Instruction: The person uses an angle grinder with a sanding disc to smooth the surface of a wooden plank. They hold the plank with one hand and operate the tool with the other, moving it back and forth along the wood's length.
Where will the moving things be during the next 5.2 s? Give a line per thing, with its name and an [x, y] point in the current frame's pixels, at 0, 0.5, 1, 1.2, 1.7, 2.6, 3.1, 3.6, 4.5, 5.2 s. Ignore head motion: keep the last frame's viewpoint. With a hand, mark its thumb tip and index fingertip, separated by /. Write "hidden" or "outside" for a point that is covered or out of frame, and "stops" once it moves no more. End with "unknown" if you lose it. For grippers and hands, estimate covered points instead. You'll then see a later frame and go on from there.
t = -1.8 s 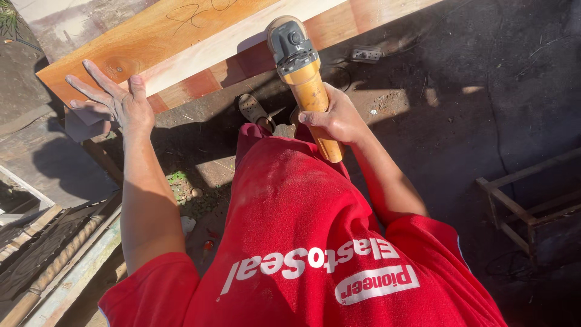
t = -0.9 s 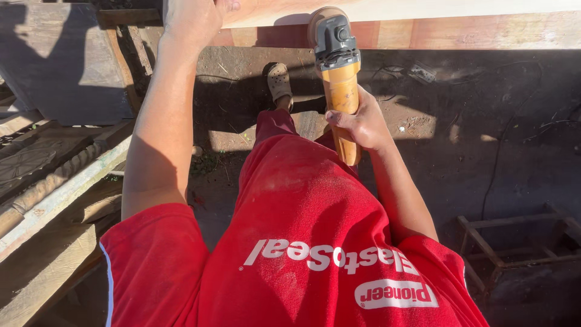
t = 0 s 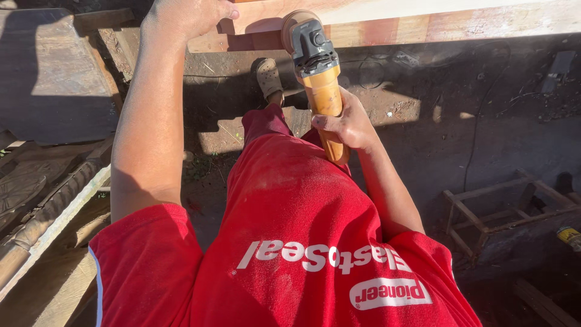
yellow angle grinder: [321, 86] [347, 83] [291, 80] [373, 77] [508, 85] [520, 66] [464, 62] [564, 55] [544, 54] [534, 31]
long wooden plank: [381, 5] [396, 4] [353, 1] [381, 1] outside [372, 13] [376, 10] [382, 7] [380, 3] [378, 7]
left hand: [238, 10]/[224, 4] [233, 10]/[219, 5] [211, 8]/outside [244, 21]/outside [267, 33]/[210, 5] outside outside outside outside outside
right hand: [319, 119]/[320, 96] [334, 116]/[336, 97] [293, 115]/[295, 89] [361, 113]/[362, 87] [491, 110]/[489, 95] [491, 86]/[489, 77] [453, 83]/[452, 75] [535, 73]/[526, 69] [519, 75]/[514, 68] [509, 57]/[504, 49]

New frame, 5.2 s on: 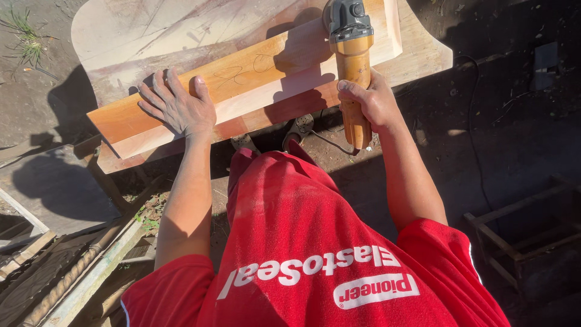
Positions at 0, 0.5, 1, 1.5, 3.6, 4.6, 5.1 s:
yellow angle grinder: [352, 64] [336, 81] [361, 68] [383, 68] [187, 142] [380, 74] [231, 150]
long wooden plank: [253, 76] [266, 74] [268, 74] [270, 69] [139, 126] [266, 88] [155, 185]
left hand: [199, 81]/[172, 72] [200, 79]/[173, 69] [198, 80]/[172, 71] [199, 78]/[172, 69] [138, 110]/[136, 106] [177, 126]/[146, 105] [222, 169]/[231, 157]
right hand: [341, 87]/[344, 81] [329, 100]/[330, 91] [353, 82]/[353, 78] [366, 89]/[366, 86] [182, 166]/[191, 155] [367, 92]/[367, 91] [236, 179]/[237, 163]

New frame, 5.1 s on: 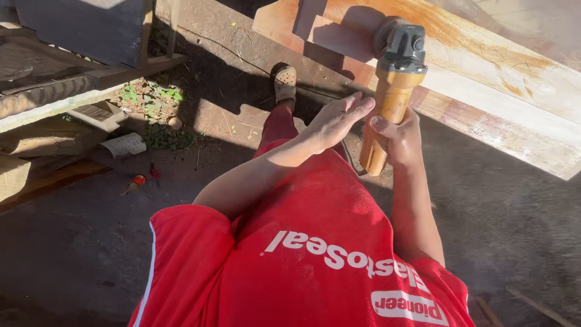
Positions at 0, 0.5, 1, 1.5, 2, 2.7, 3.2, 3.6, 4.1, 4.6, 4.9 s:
yellow angle grinder: [395, 91] [387, 100] [387, 96] [455, 105] [462, 103] [343, 76] [328, 73] [387, 102] [462, 122] [439, 102] [462, 120]
left hand: [373, 100]/[364, 93] [384, 107]/[385, 123] [386, 99]/[393, 113] [458, 106]/[453, 126] [466, 106]/[442, 129] [342, 84]/[349, 108] [331, 82]/[343, 99] [385, 106]/[386, 125] [465, 128]/[451, 142] [442, 106]/[434, 125] [461, 122]/[450, 137]
right hand: [376, 120]/[378, 105] [366, 126]/[373, 104] [368, 122]/[374, 103] [438, 128]/[441, 112] [442, 126]/[443, 111] [333, 111]/[340, 91] [319, 108]/[325, 87] [364, 128]/[373, 108] [442, 147]/[446, 129] [425, 127]/[427, 111] [443, 142]/[446, 125]

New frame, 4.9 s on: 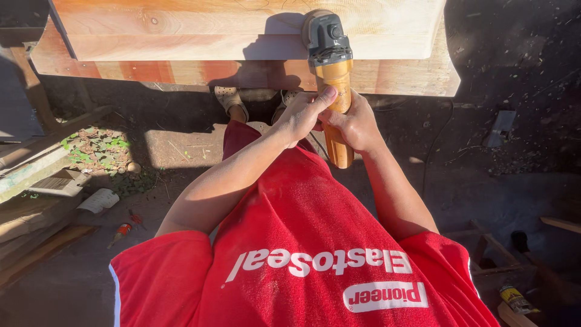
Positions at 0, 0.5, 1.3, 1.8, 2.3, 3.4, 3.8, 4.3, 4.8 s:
yellow angle grinder: [334, 84] [422, 79] [414, 78] [283, 81] [223, 77] [331, 75] [229, 74] [262, 77] [258, 86]
left hand: [331, 87]/[339, 104] [425, 85]/[409, 108] [420, 78]/[399, 103] [280, 85]/[300, 102] [217, 87]/[253, 93] [334, 80]/[334, 100] [227, 82]/[258, 87] [261, 81]/[287, 94] [257, 90]/[281, 99]
right hand: [322, 113]/[323, 95] [405, 105]/[403, 91] [399, 95]/[394, 87] [278, 110]/[276, 93] [224, 114]/[228, 93] [321, 104]/[321, 88] [233, 108]/[236, 87] [254, 112]/[256, 92] [248, 119]/[249, 96]

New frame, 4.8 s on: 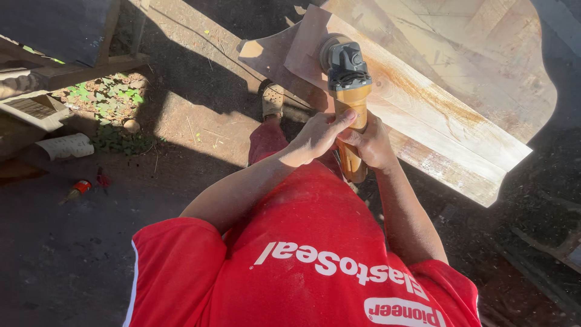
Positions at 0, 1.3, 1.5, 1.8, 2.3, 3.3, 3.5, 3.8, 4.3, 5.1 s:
yellow angle grinder: [350, 107] [373, 111] [400, 128] [425, 133] [359, 86] [345, 89] [384, 107] [438, 139] [438, 127] [457, 143]
long wooden plank: [409, 100] [409, 100] [409, 100] [409, 100] [409, 100] [409, 100] [409, 100] [409, 100] [489, 120] [485, 119]
left hand: [351, 110]/[354, 125] [376, 113]/[370, 130] [405, 128]/[393, 147] [432, 139]/[404, 152] [360, 91]/[355, 110] [347, 95]/[346, 111] [386, 110]/[376, 128] [426, 142]/[402, 140] [389, 74]/[399, 33] [398, 75]/[399, 37]
right hand: [335, 131]/[337, 112] [364, 129]/[366, 114] [388, 142]/[390, 129] [412, 150]/[409, 139] [347, 109]/[354, 95] [340, 111]/[343, 95] [372, 126]/[374, 113] [424, 149]/[420, 142] [424, 141]/[423, 134] [445, 151]/[438, 148]

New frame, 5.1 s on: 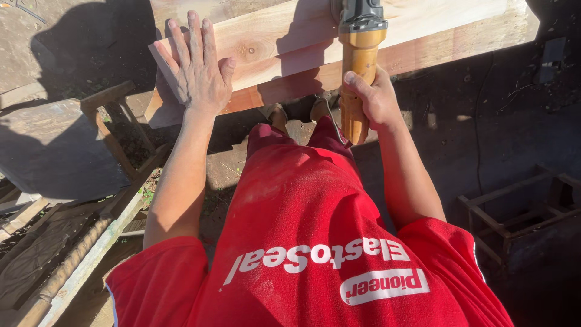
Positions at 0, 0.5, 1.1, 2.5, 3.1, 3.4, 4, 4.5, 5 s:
yellow angle grinder: [360, 55] [387, 48] [327, 71] [423, 50] [371, 58] [435, 48] [465, 41] [362, 40] [481, 8]
left hand: [234, 58]/[205, 24] [241, 66]/[210, 28] [243, 66]/[217, 24] [242, 61]/[214, 19] [241, 63]/[215, 18] [244, 63]/[215, 18] [245, 43]/[205, 11] [255, 46]/[203, 10] [257, 49]/[206, 12]
right hand: [348, 78]/[349, 73] [371, 69]/[372, 64] [322, 94]/[325, 84] [409, 66]/[407, 61] [362, 79]/[363, 73] [414, 65]/[410, 62] [450, 57]/[444, 56] [359, 62]/[359, 54] [465, 26]/[459, 27]

